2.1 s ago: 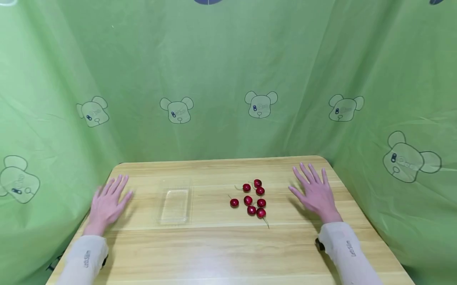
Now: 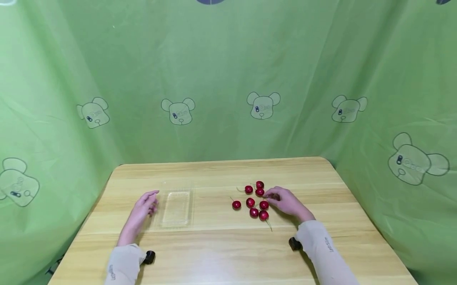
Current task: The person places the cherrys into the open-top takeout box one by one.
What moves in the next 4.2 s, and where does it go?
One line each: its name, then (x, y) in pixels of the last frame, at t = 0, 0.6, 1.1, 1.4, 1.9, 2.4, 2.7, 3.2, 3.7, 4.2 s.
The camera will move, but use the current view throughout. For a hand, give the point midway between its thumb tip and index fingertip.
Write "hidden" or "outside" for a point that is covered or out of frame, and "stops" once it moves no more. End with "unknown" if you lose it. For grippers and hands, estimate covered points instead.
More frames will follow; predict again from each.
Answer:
red cherry: (264, 205) (263, 205) (260, 204) (258, 200) (258, 196) (255, 191) (251, 188) (247, 186) (241, 191) (231, 187)
right hand: (276, 198) (275, 199) (276, 200) (276, 200) (278, 199) (275, 195) (272, 193) (267, 189) (262, 186) (251, 181)

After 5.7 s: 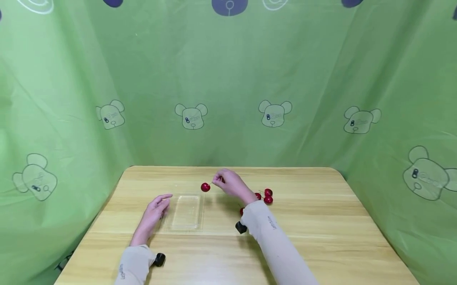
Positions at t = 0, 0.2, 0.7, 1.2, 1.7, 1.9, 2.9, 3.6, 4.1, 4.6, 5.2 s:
red cherry: (205, 187) (202, 187) (197, 187) (196, 189) (196, 189) (196, 190) (196, 193) stops
right hand: (225, 182) (222, 182) (216, 182) (214, 183) (214, 184) (214, 184) (213, 186) (213, 186) (215, 185) (234, 187) (261, 197)

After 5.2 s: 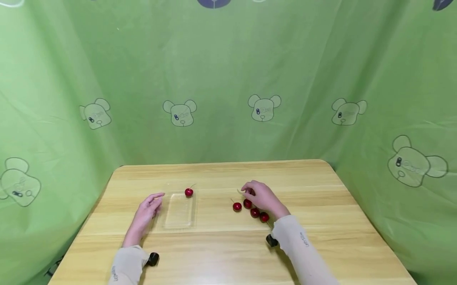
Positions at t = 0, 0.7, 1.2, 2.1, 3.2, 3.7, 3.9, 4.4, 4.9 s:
red cherry: (247, 203) (247, 203) (247, 203) (248, 202) (247, 195) (245, 192) (244, 190) (243, 187) (239, 191)
right hand: (253, 192) (271, 201) (271, 206) (272, 205) (271, 198) (269, 196) (269, 194) (267, 191) (262, 189)

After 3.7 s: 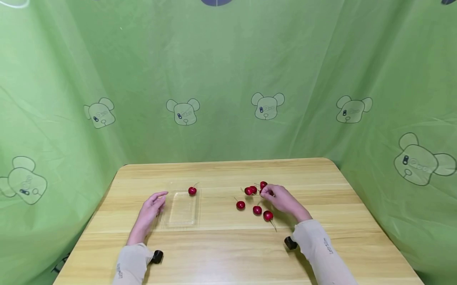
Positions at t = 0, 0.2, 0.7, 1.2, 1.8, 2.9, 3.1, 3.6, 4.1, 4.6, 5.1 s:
red cherry: (248, 191) (248, 189) (246, 186) (242, 189) (232, 189) (209, 186) (206, 186) (199, 188) (193, 190) (192, 192) (191, 195)
right hand: (272, 194) (272, 193) (270, 190) (266, 188) (254, 186) (230, 181) (227, 181) (220, 181) (215, 183) (211, 186) (211, 188)

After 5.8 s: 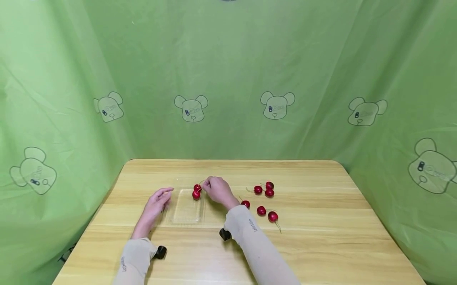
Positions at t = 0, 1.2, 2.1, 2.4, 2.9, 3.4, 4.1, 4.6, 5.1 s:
right hand: (216, 187) (215, 186) (232, 185) (248, 189) (270, 195) (279, 202) (278, 208) stops

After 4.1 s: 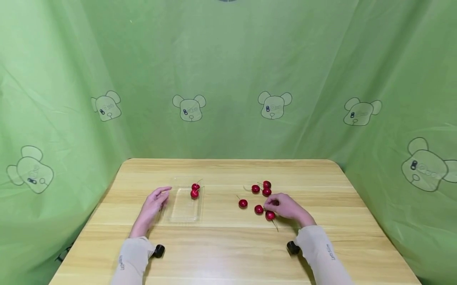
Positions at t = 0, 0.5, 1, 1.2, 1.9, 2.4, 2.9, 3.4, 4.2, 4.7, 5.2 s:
red cherry: (258, 210) (258, 210) (258, 210) (258, 210) (259, 210) (258, 210) (259, 207) (258, 203) (255, 198) (248, 197) (242, 194)
right hand: (275, 206) (276, 207) (277, 207) (278, 207) (283, 211) (282, 212) (283, 207) (282, 203) (278, 199) (271, 197) (265, 194)

